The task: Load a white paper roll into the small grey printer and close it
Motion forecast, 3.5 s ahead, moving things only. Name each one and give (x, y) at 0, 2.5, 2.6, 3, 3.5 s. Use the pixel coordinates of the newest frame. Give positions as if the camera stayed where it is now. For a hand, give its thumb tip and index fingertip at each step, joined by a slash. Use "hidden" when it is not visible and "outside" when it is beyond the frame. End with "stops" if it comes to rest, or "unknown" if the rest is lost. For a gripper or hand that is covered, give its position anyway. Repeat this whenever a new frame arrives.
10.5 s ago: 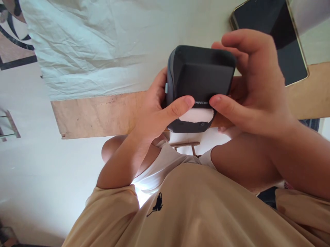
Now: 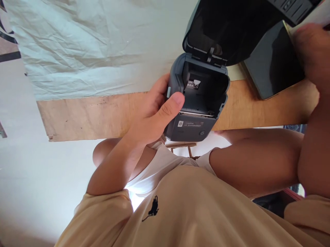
small grey printer: (197, 96) (191, 97) (191, 96) (192, 96) (194, 96)
white paper roll: hidden (195, 105) (194, 108) (193, 115) (192, 123)
left hand: (178, 86)/(192, 73) (190, 122)/(185, 82) unknown

